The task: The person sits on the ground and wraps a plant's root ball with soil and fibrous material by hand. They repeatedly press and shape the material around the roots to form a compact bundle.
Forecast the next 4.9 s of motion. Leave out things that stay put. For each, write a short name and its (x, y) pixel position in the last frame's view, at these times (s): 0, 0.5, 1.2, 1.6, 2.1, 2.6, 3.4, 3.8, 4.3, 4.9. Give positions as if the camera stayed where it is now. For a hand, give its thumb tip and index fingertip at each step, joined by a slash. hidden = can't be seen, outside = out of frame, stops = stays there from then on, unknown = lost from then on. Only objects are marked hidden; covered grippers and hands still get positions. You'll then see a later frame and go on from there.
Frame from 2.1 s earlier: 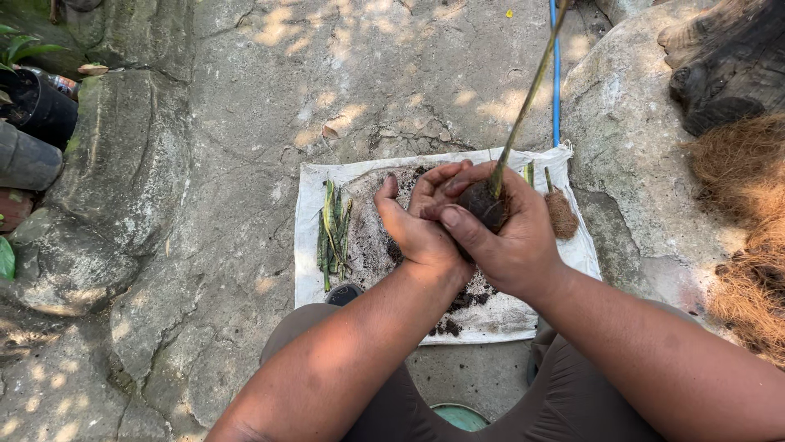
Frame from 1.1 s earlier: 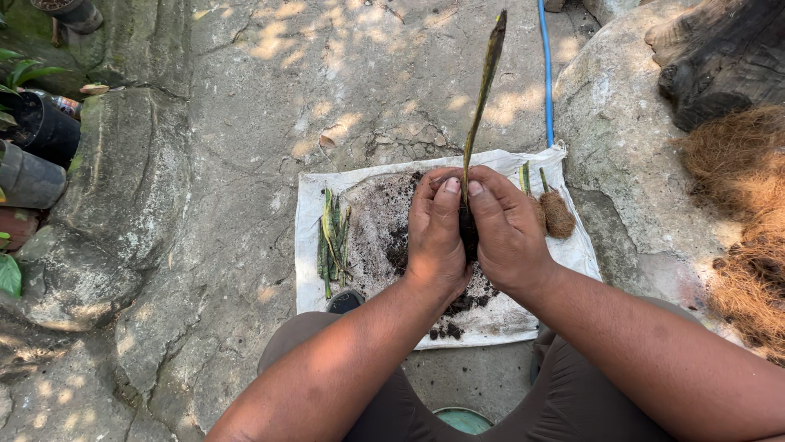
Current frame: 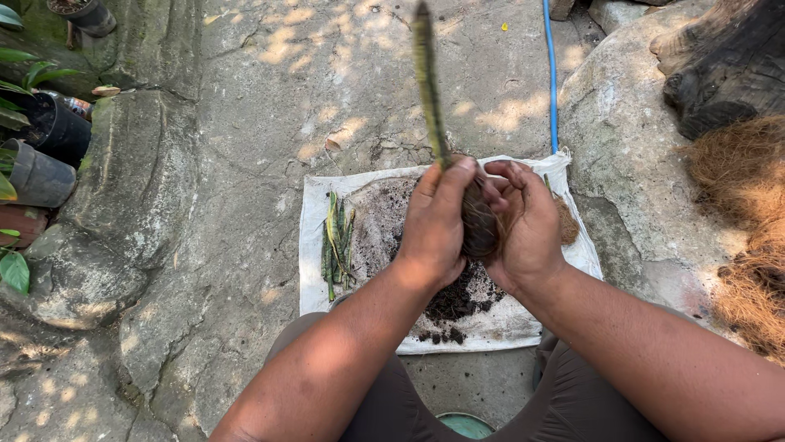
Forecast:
snake plant cutting with soil root ball: (472, 215) (471, 218) (475, 202) (478, 210) (481, 212) (473, 205) (476, 202) (488, 209) (489, 215) (480, 215)
left hand: (466, 163)/(475, 166) (487, 186)/(493, 195) (499, 192)/(487, 176) (484, 180)/(491, 179) (452, 175)/(489, 182) (496, 182)/(495, 179) (493, 177)/(498, 178) (462, 167)/(495, 171) (480, 181)/(496, 179) (489, 188)/(494, 187)
right hand: (518, 166)/(482, 169) (511, 177)/(474, 192) (530, 168)/(484, 178) (526, 168)/(476, 175) (521, 173)/(478, 177) (518, 175)/(469, 176) (517, 174)/(471, 180) (521, 169)/(478, 169) (521, 171)/(479, 178) (516, 176)/(468, 176)

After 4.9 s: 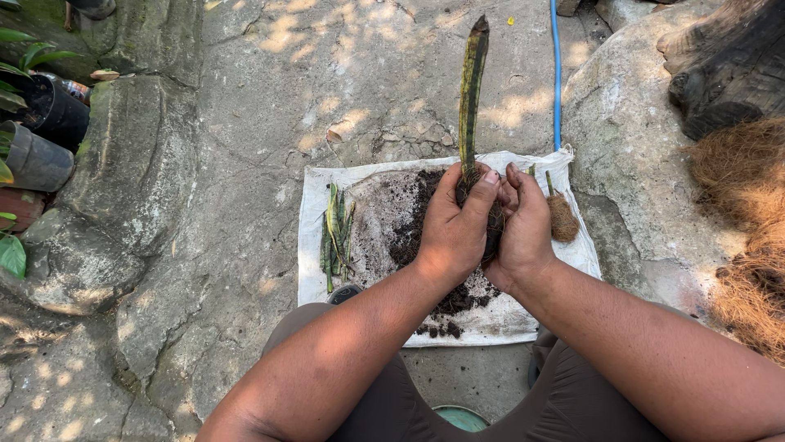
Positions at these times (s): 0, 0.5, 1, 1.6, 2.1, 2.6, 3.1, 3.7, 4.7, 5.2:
snake plant cutting with soil root ball: (481, 206) (483, 209) (486, 210) (484, 206) (463, 195) (444, 181) (439, 178) (449, 192) (428, 190) (424, 181)
left hand: (490, 178)/(495, 178) (484, 177)/(494, 177) (475, 176)/(490, 174) (470, 171)/(490, 173) (446, 145)/(462, 157) (456, 135)/(454, 138) (439, 130)/(446, 148) (468, 156)/(464, 161) (433, 143)/(433, 154) (424, 129)/(425, 153)
right hand: (517, 168)/(469, 167) (517, 170)/(471, 175) (520, 168)/(471, 165) (513, 161)/(468, 164) (515, 157)/(472, 175) (511, 162)/(469, 178) (510, 159)/(478, 175) (506, 160)/(477, 178) (450, 225)/(452, 187) (447, 202)/(446, 173)

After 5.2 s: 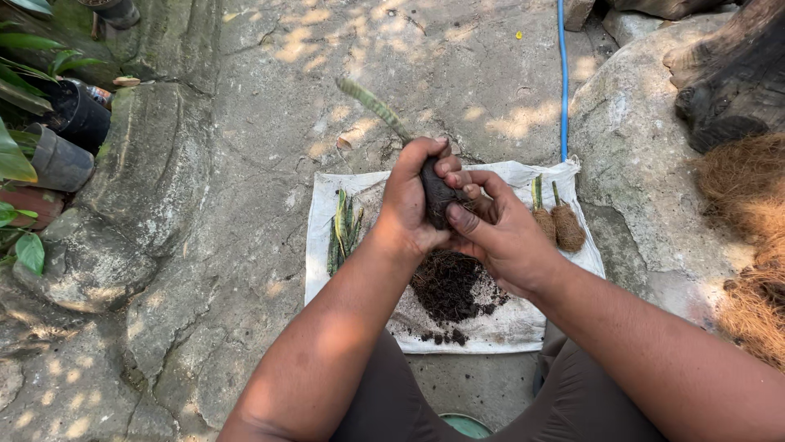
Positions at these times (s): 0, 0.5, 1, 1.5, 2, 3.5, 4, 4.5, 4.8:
snake plant cutting with soil root ball: (435, 189) (434, 207) (442, 208) (451, 203) (448, 203) (503, 188) (489, 190) (495, 195) (491, 187)
left hand: (437, 139)/(438, 162) (431, 159)/(430, 180) (445, 162)/(443, 181) (460, 167)/(459, 179) (454, 160)/(457, 184) (496, 187)/(490, 163) (492, 186)/(474, 134) (492, 199)/(496, 139) (497, 200)/(493, 162)
right hand: (458, 210)/(457, 182) (454, 235)/(464, 196) (462, 241)/(464, 196) (455, 235)/(466, 195) (465, 213)/(463, 197) (470, 204)/(465, 184) (470, 215)/(471, 185) (468, 223)/(459, 204) (460, 216)/(456, 201)

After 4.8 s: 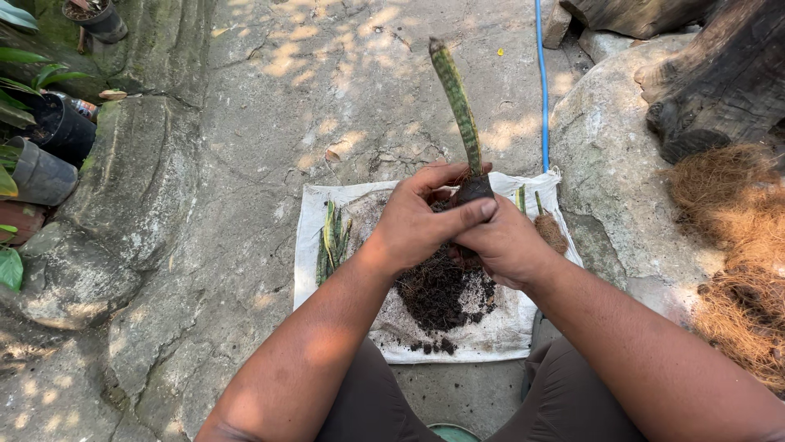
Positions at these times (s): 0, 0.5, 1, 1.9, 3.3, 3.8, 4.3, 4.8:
snake plant cutting with soil root ball: (475, 199) (480, 208) (463, 200) (462, 196) (451, 202) (401, 200) (416, 216) (413, 215)
left hand: (480, 212)/(477, 175) (470, 200)/(475, 164) (480, 214)/(464, 171) (474, 205)/(468, 163) (474, 203)/(472, 175) (380, 135)/(389, 155) (393, 156)/(401, 173) (388, 153)/(397, 171)
right hand: (446, 227)/(442, 212) (457, 233)/(445, 220) (444, 225)/(438, 205) (444, 227)/(440, 204) (430, 246)/(428, 222) (431, 228)/(416, 204) (440, 231)/(432, 217) (435, 243)/(431, 214)

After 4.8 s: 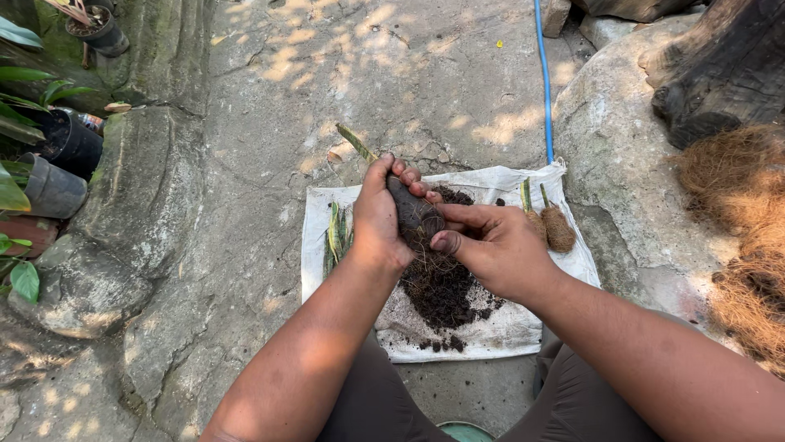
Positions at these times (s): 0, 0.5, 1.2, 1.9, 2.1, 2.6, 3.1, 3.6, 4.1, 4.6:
snake plant cutting with soil root ball: (415, 215) (417, 211) (423, 209) (420, 209) (411, 204) (413, 211) (428, 203) (474, 206) (467, 208) (473, 217)
left hand: (387, 154)/(397, 172) (388, 154)/(397, 171) (382, 159)/(393, 172) (390, 166)/(399, 179) (385, 155)/(394, 169) (381, 160)/(393, 172) (395, 150)/(412, 161) (482, 204)/(486, 184) (482, 217)/(480, 182) (468, 217)/(474, 163)
right hand: (437, 243)/(432, 213) (436, 249)/(432, 214) (427, 252)/(449, 195) (432, 244)/(437, 201) (432, 251)/(428, 196) (437, 253)/(429, 213) (446, 240)/(442, 202) (450, 251)/(437, 229) (447, 241)/(445, 220) (451, 253)/(437, 233)

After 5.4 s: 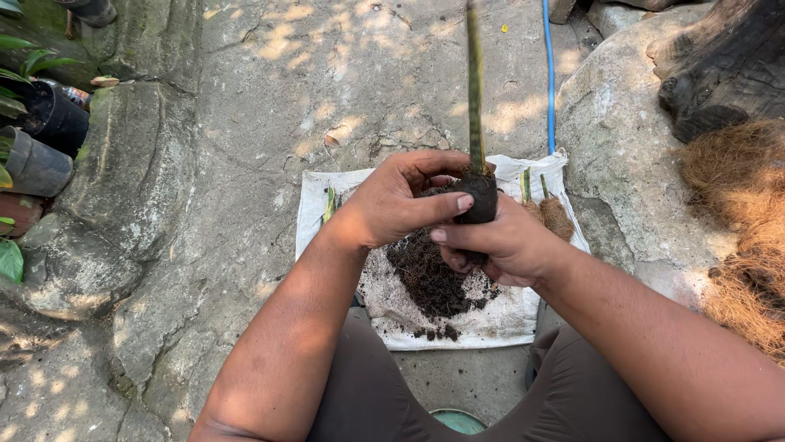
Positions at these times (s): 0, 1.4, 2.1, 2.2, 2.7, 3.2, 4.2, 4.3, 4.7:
snake plant cutting with soil root ball: (475, 201) (495, 186) (468, 182) (461, 184) (453, 193) (460, 204) (460, 215) (460, 211) (453, 197)
left hand: (466, 200)/(476, 163) (494, 181)/(489, 154) (469, 173)/(456, 147) (466, 175)/(457, 159) (456, 175)/(462, 174) (470, 169)/(467, 140) (472, 180)/(491, 128) (471, 176)/(488, 125) (460, 166)/(451, 150)
right hand: (445, 232)/(439, 228) (464, 192)/(477, 174) (465, 199)/(482, 173) (469, 206)/(480, 178) (475, 217)/(477, 188) (442, 231)/(448, 215) (442, 256)/(440, 243) (443, 253)/(441, 244) (439, 234)/(447, 194)

